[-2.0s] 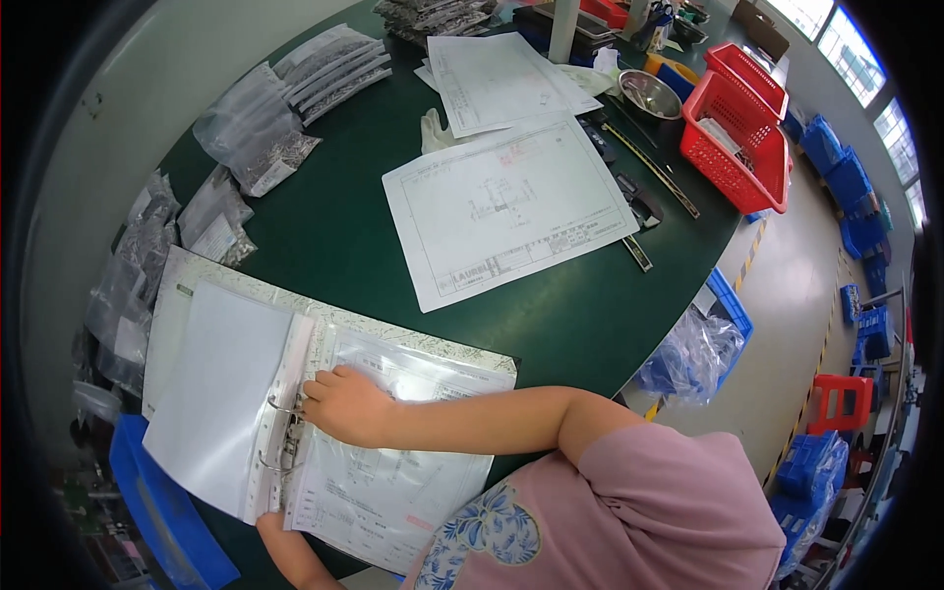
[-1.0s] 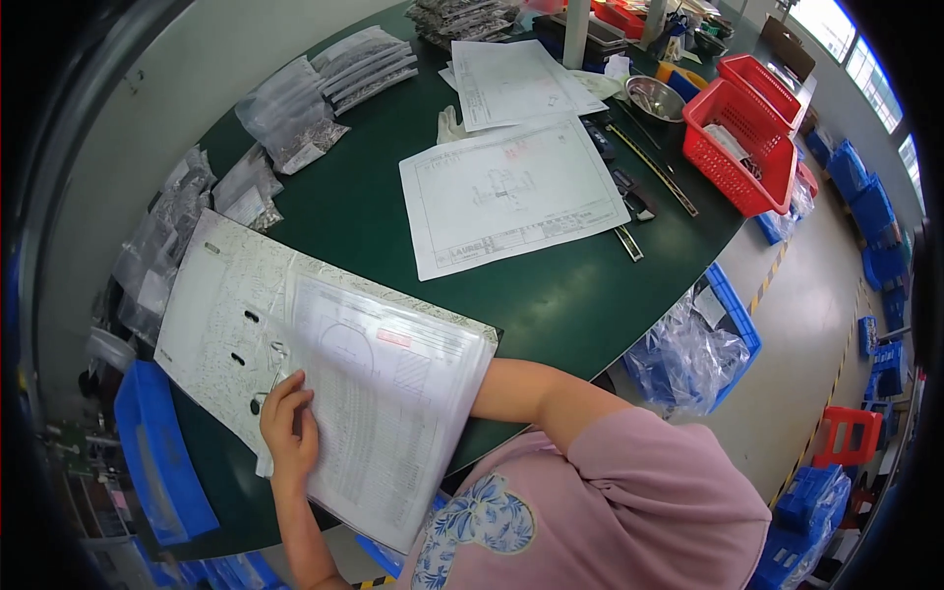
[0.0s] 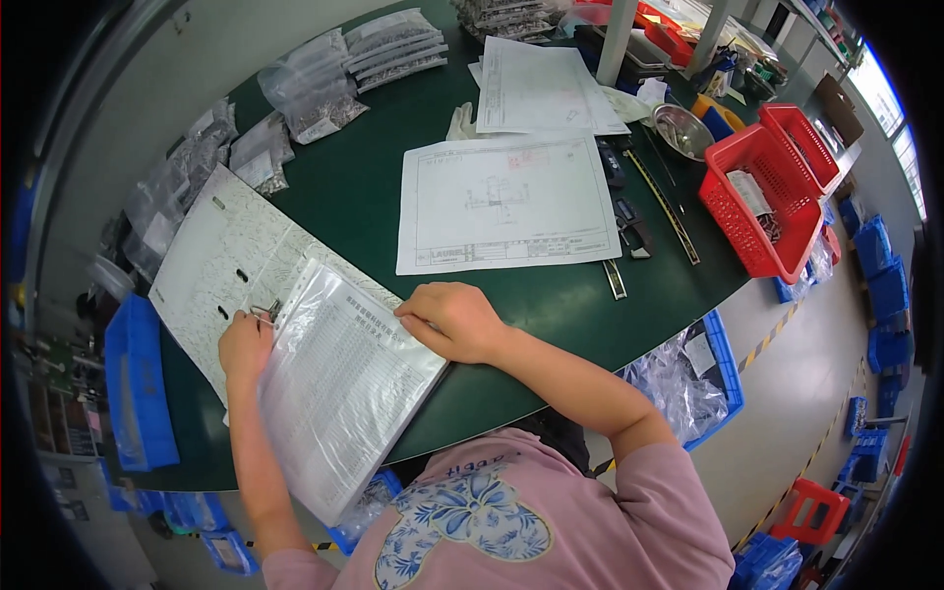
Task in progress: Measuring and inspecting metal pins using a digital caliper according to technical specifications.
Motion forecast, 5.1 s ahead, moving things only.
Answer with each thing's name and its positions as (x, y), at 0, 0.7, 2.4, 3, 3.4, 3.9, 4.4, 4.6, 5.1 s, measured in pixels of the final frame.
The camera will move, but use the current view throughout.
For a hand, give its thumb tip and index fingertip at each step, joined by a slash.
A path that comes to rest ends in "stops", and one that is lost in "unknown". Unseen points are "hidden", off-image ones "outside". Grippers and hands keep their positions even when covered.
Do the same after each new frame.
black ring binder: (295, 332) (286, 339) (267, 333) (326, 378) (341, 378) (345, 359) (325, 375) (317, 392) (308, 435)
left hand: (263, 318)/(255, 328) (250, 334)/(243, 320) (155, 359)/(174, 357) (218, 438)/(214, 440) (242, 318)/(228, 299) (273, 321)/(245, 293) (231, 394)/(199, 389) (284, 474)/(255, 482) (324, 544)/(327, 516)
right hand: (411, 320)/(404, 314) (422, 309)/(421, 309) (432, 399)/(374, 348) (433, 399)/(401, 331) (443, 375)/(399, 295) (469, 337)/(438, 304) (426, 324)/(424, 289) (422, 344)/(410, 281) (394, 411)/(355, 348)

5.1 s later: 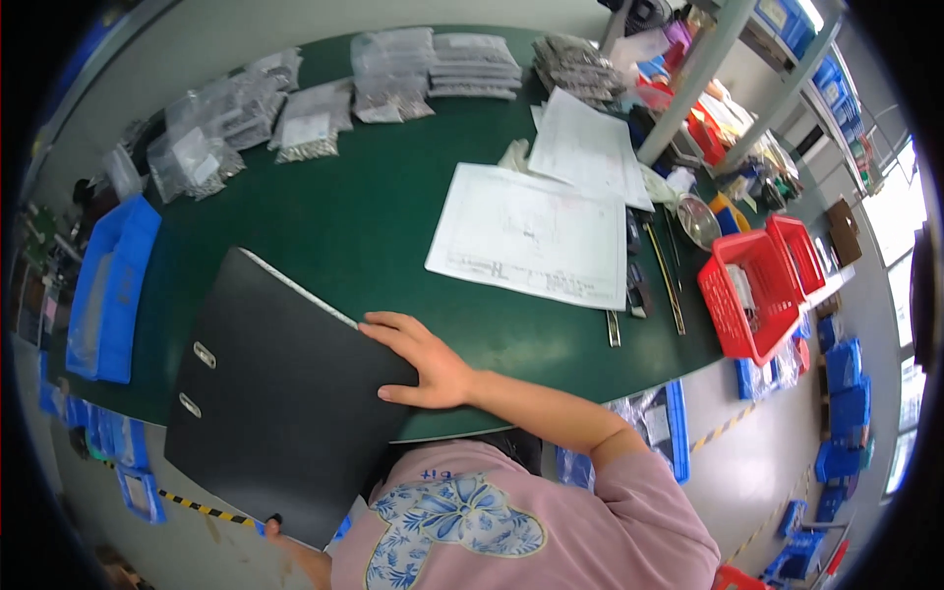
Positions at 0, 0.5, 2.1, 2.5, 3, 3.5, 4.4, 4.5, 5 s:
black ring binder: (283, 395) (190, 370) hidden hidden hidden hidden hidden hidden hidden
stack of technical drawing sheets: (534, 233) (534, 233) (534, 233) (534, 233) (533, 238) (521, 238) (431, 259) (434, 261) (463, 251)
left hand: (259, 514)/(267, 485) (248, 520)/(230, 472) unknown
right hand: (389, 392)/(374, 319) (323, 378)/(291, 273) (399, 351)/(390, 349) (473, 369)/(479, 362) (517, 509)/(511, 514) (552, 432)/(544, 432) (506, 257)/(524, 243) (506, 260)/(527, 233) (533, 235)/(534, 237)

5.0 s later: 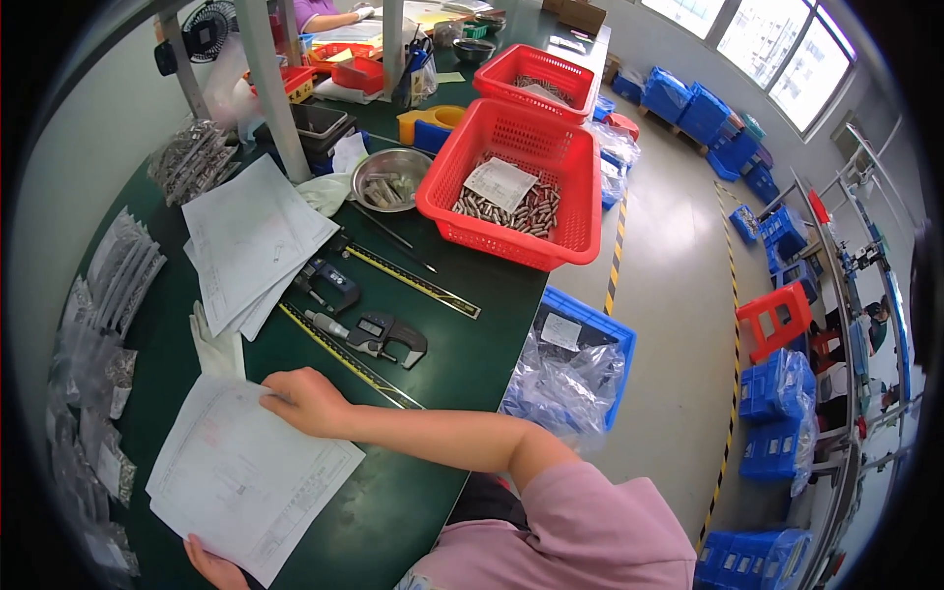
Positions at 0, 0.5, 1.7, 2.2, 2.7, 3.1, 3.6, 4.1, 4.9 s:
stack of technical drawing sheets: (251, 472) (248, 311) (256, 469) (254, 462) (259, 273) (271, 253) (273, 154) (253, 235) (260, 249)
single pin drawing sheet: hidden hidden hidden hidden (252, 478) (254, 481) (258, 476) (258, 476) (243, 500)
left hand: (184, 538)/(185, 521) (200, 534)/(203, 526) (196, 543)/(190, 529) (190, 544)/(186, 529) (199, 531)/(198, 521) (202, 530)/(201, 519) (208, 523)/(205, 512) (213, 520)/(194, 509) (205, 558)/(188, 549)
right hand: (268, 403)/(272, 398) (319, 291)/(310, 284) (272, 394)/(265, 381) (268, 394)/(259, 365) (336, 271)/(335, 244) (350, 260)/(351, 238) (343, 178)/(352, 159) (306, 236)/(314, 221) (253, 389)/(242, 369)

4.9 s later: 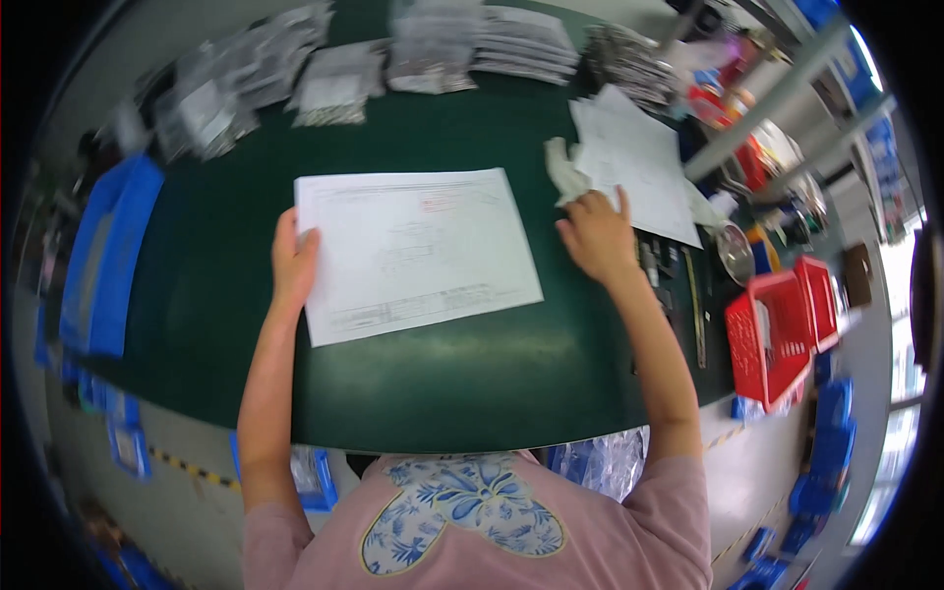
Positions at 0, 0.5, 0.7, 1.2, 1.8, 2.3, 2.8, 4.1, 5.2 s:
single pin drawing sheet: (417, 254) (429, 228) (426, 225) (351, 297) (375, 342) (373, 365) (426, 328) (460, 350) (460, 350)
red basket of metal pins: (769, 336) (769, 336) (771, 335) (805, 344) (658, 174) (446, 131) (436, 153) (440, 173) (440, 173)
white process card: (763, 324) (763, 324) (763, 324) (763, 324) (763, 324) (763, 324) (763, 324) (472, 185) (506, 314)
white glove: (565, 173) (578, 210) stops
left hand: (313, 233)/(307, 211) (335, 195)/(337, 173) (334, 197)/(337, 172) (256, 267)/(258, 238) (267, 316)/(264, 286) (265, 351)/(254, 321) (325, 303)/(311, 275) (419, 279)/(401, 247) (432, 322)/(436, 293)
right hand: (565, 227)/(571, 209) (765, 418)/(755, 412) (779, 392)/(773, 395) (828, 398)/(831, 381) (755, 240)/(749, 202) (528, 87)/(483, 77) (504, 83)/(484, 73) (465, 228)/(465, 221) (472, 358)/(470, 341)

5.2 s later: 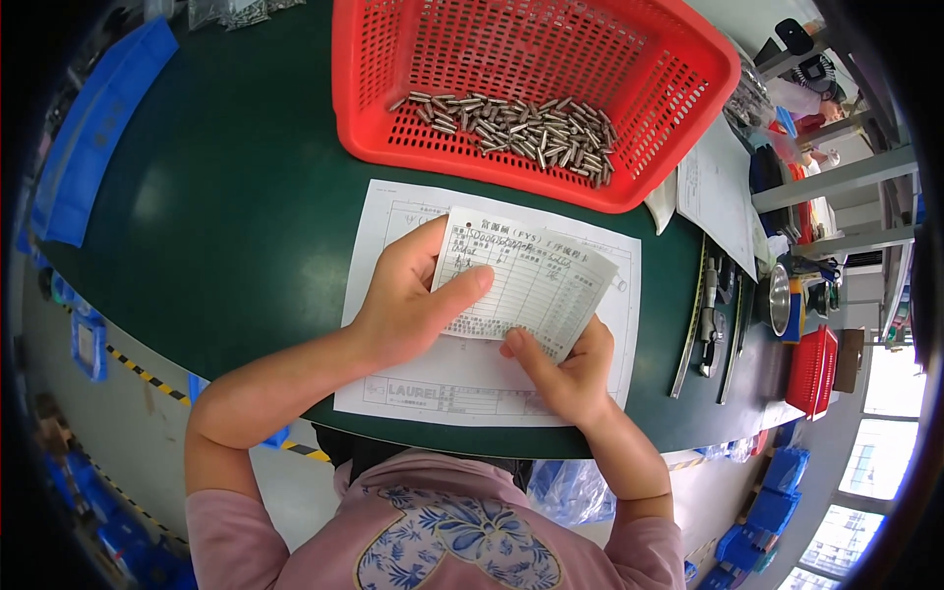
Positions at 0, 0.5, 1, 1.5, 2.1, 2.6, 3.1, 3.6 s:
white process card: (522, 280) (518, 287) (517, 289) (517, 289) (511, 292) (425, 184) (375, 129) (392, 135)
left hand: (489, 275)/(500, 237) (482, 268)/(494, 240) (486, 271)/(492, 247) (484, 269)/(490, 251) (483, 272)/(489, 253) (418, 184)/(411, 154) (329, 120)/(315, 97) (311, 124)/(298, 99)
right hand: (517, 333)/(519, 311) (512, 340)/(511, 322) (510, 341)/(508, 326) (505, 345)/(513, 316) (503, 344)/(512, 320) (598, 290)/(608, 251) unknown

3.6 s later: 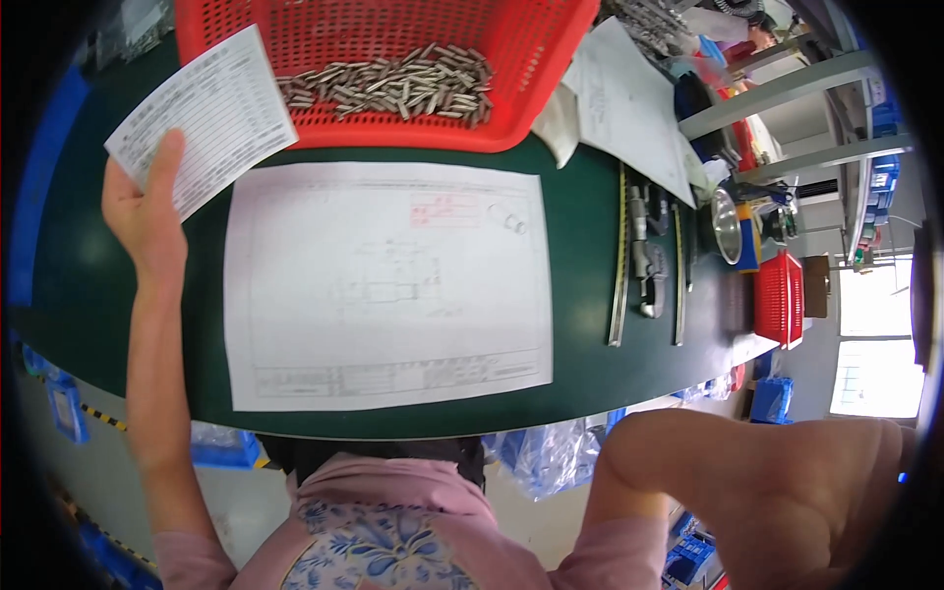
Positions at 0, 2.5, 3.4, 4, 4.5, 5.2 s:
white process card: (204, 122) (226, 115) (297, 59) stops
digital caliper: (679, 265) (679, 265) (679, 265) (679, 265) (671, 239) (775, 307)
left hand: (169, 135)/(161, 115) (196, 141)/(179, 106) (257, 280)/(252, 229) (265, 292)/(265, 226) (237, 255)/(243, 215) (404, 104)/(405, 95)

